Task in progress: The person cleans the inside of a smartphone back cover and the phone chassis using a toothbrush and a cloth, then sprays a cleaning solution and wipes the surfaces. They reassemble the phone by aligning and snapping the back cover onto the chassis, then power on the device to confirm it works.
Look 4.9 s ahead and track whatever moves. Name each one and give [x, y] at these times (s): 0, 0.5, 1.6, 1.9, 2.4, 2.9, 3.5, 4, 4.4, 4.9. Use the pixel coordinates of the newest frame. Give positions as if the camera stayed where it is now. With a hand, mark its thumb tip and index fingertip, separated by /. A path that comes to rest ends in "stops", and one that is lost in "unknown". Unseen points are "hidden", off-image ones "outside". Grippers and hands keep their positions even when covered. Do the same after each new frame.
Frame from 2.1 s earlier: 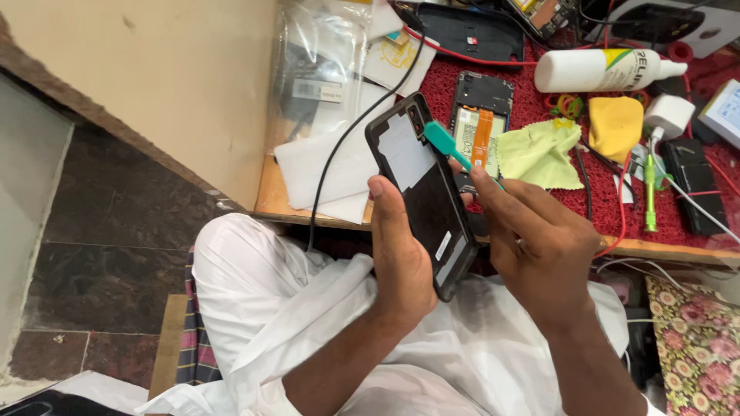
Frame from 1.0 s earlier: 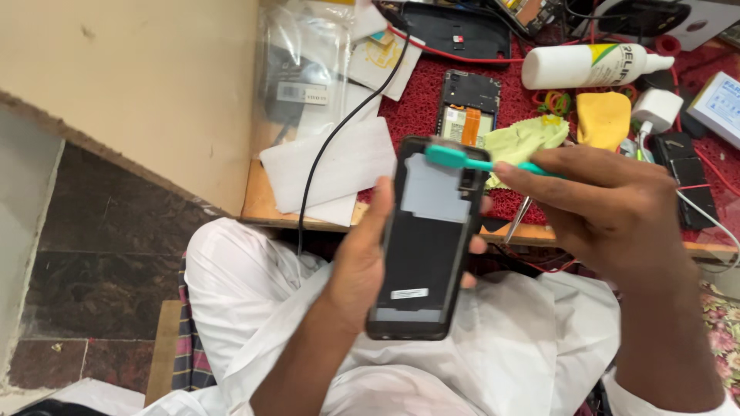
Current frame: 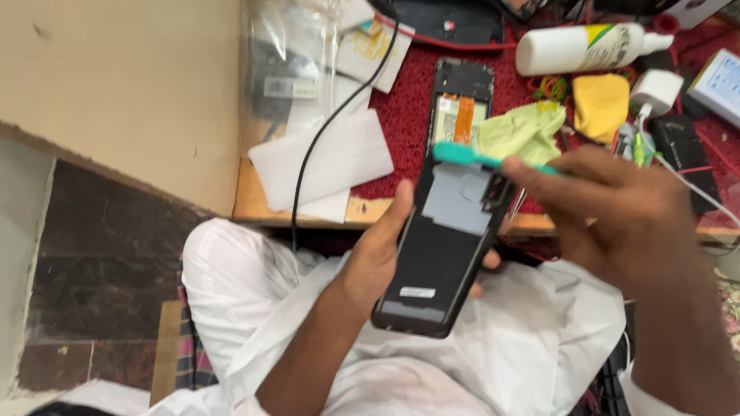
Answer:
black phone back cover: [442, 243] [440, 238] [374, 126] [389, 139] [345, 141] [345, 144] [371, 169] [319, 177] [315, 202] [348, 181]
teal toothbrush: [549, 172] [536, 177] [508, 261] [502, 254] [448, 293] [483, 283] [513, 291] [523, 317] [466, 334] [459, 314]
left hand: [395, 176]/[481, 195] [396, 179]/[475, 198] [289, 116]/[404, 77] [304, 146]/[411, 92] [257, 162]/[354, 95] [260, 175]/[348, 100] [263, 210]/[375, 107] [210, 216]/[331, 83] [222, 251]/[338, 131] [266, 221]/[381, 147]
right hand: [527, 190]/[486, 153] [532, 207]/[518, 170] [502, 288]/[481, 250] [491, 280]/[470, 238] [447, 312]/[436, 275] [488, 311]/[440, 273] [546, 326]/[496, 296] [510, 331]/[505, 322] [479, 346]/[465, 308] [443, 335]/[425, 294]

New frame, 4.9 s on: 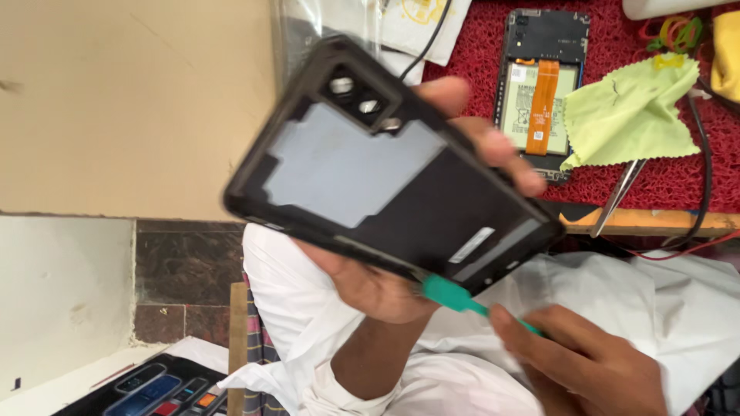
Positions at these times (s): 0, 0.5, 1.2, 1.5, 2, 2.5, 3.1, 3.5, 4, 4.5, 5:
black phone back cover: [397, 194] [400, 178] [396, 176] [398, 185] [390, 181] [434, 183] [466, 211] [470, 226] [491, 234] [498, 247] [501, 256]
teal toothbrush: [532, 330] [538, 316] [563, 333] [690, 306] [631, 280] [590, 214] [571, 152] [609, 120] outside [569, 169] [713, 101]
left hand: [304, 248]/[437, 147] [296, 223]/[430, 112] [300, 224]/[391, 111] [300, 232]/[412, 126] [293, 217]/[388, 109] [351, 175]/[451, 112] [389, 184]/[484, 132] [387, 169]/[498, 148] [421, 166]/[532, 161] [439, 188]/[539, 184] [431, 185]/[544, 182]
right hand: [511, 350]/[490, 306] [526, 338]/[500, 294] [576, 355]/[532, 321] [660, 363]/[614, 302] [615, 314]/[576, 265] [581, 238]/[549, 188] [559, 185]/[529, 128] [601, 146]/[561, 103] [648, 102]/[676, 64] [535, 138]/[551, 122] [629, 107]/[615, 110]

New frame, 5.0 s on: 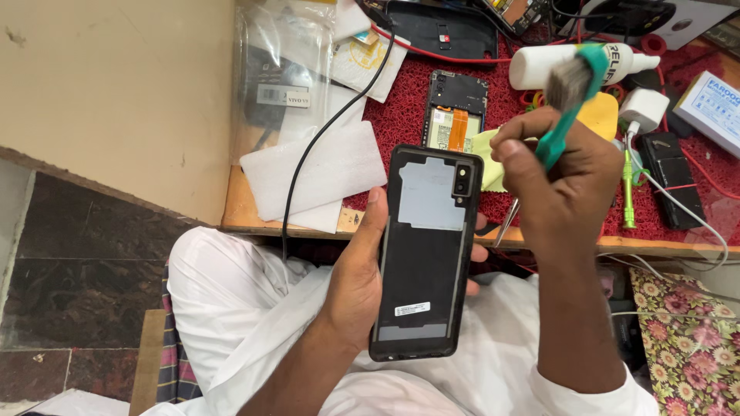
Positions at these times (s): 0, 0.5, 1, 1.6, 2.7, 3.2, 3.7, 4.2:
black phone back cover: [424, 254] [428, 256] [417, 248] [388, 220] [390, 223] [324, 190] [375, 181] [404, 207]
teal toothbrush: [555, 139] [534, 160] [542, 181] [507, 288] [556, 309] [623, 124] stops
light green cloth: [487, 159] [487, 159] [487, 159] [487, 159] [487, 159] [487, 159] [511, 127] [390, 153]
left hand: [369, 194]/[456, 195] [375, 190]/[467, 204] [364, 185]/[455, 191] [328, 173]/[411, 160] [283, 190]/[411, 162] [245, 172]/[338, 128] [304, 157]/[388, 126] [357, 167]/[424, 155]
right hand: [509, 141]/[501, 143] [483, 157]/[488, 147] [533, 187]/[527, 144] [520, 313]/[471, 276] [520, 302]/[510, 284] [611, 138]/[626, 100] [531, 124]/[549, 113] [399, 202]/[382, 168]

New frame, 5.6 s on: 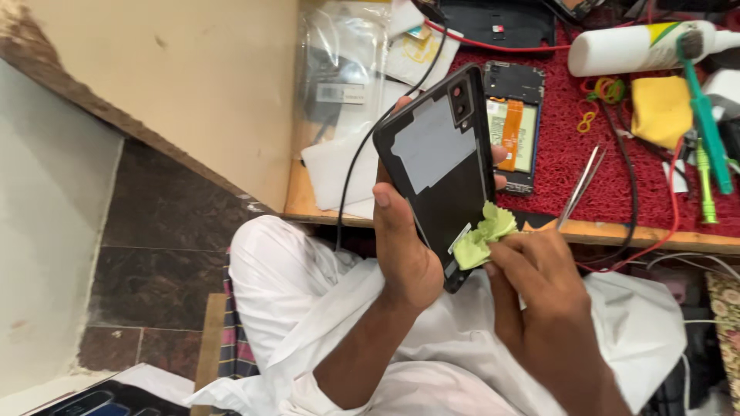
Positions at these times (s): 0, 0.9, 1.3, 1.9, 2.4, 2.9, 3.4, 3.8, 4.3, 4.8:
black phone back cover: [442, 179] [441, 186] [494, 198] [456, 197] [482, 199] [474, 204] [433, 179] [465, 191] [468, 151] [450, 165]
light green cloth: [482, 237] [564, 245] [486, 293] [599, 311] [548, 348] [512, 318] [596, 274] [611, 120] [562, 146] [577, 122]
left hand: [380, 197]/[426, 125] [371, 235]/[448, 144] [432, 265]/[452, 131] [371, 252]/[434, 126] [410, 282]/[447, 132] [402, 258]/[440, 122] [367, 173]/[444, 119] [407, 164]/[481, 146] [417, 112]/[451, 94] [398, 129]/[435, 111]
right hand: [494, 265]/[493, 244] [614, 262]/[584, 223] [489, 316]/[493, 310] [601, 318]/[633, 305] [570, 352]/[571, 335] [510, 331]/[501, 305] [623, 264]/[602, 260] [601, 141]/[629, 118] [547, 172]/[561, 136] [575, 145]/[616, 54]

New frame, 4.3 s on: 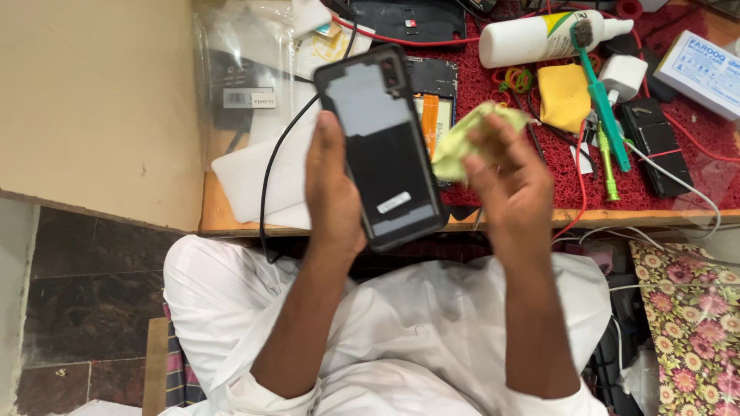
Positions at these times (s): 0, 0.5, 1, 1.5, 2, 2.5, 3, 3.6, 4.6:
black phone back cover: [382, 150] [364, 167] [399, 161] [413, 156] [410, 148] [370, 138] [375, 144] [407, 169] [400, 166]
teal toothbrush: [601, 98] [601, 98] [601, 98] [601, 98] [601, 98] [595, 92] [622, 65] [468, 132] [501, 135]
light green cloth: [474, 139] [490, 106] stops
left hand: [320, 115]/[360, 94] [301, 135]/[344, 112] [368, 135]/[340, 97] [465, 174]/[434, 140] [439, 167]/[429, 144] [327, 133]/[363, 73] [332, 134]/[372, 80] [358, 167]/[389, 130] [360, 154]/[398, 109]
right hand: [463, 164]/[474, 128] [491, 135]/[516, 45] [420, 213]/[420, 180] [417, 220]/[425, 190] [385, 232]/[415, 179] [567, 92]/[599, 65] [609, 58]/[617, 39] [457, 157]/[457, 128] [476, 129]/[489, 104]

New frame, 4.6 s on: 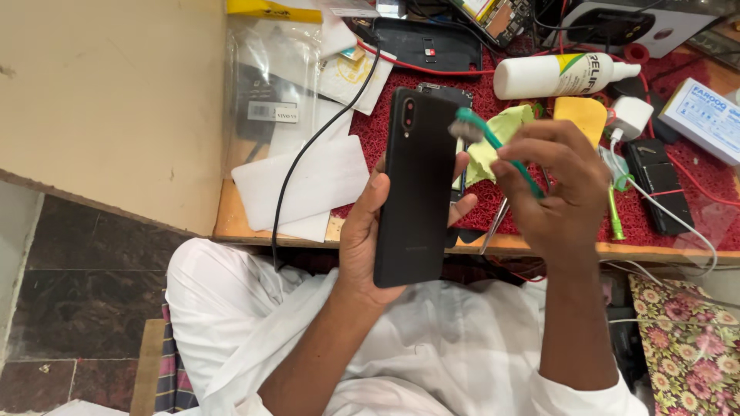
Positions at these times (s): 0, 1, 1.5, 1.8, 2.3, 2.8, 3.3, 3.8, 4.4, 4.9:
black phone back cover: [416, 188] [433, 223] [447, 235] [449, 244] [456, 244] [451, 243] [438, 239] [449, 256] [450, 259] [447, 251]
teal toothbrush: [515, 165] [502, 184] [506, 197] [555, 186] [586, 198] [609, 168] [577, 197] [582, 205] [557, 224] [568, 217]
left hand: [379, 174]/[417, 133] [409, 211]/[435, 188] [414, 225]/[440, 200] [416, 234]/[454, 209] [438, 235]/[473, 208] [423, 226]/[467, 206] [409, 229]/[458, 206] [411, 234]/[461, 224] [416, 242]/[467, 227] [409, 242]/[459, 225]
right hand: [490, 158]/[506, 136] [482, 187]/[472, 154] [491, 194]/[482, 160] [517, 181]/[503, 145] [564, 176]/[506, 162] [569, 193]/[519, 170] [555, 196]/[504, 188] [534, 203]/[486, 185] [521, 223]/[504, 219] [480, 214]/[444, 204]

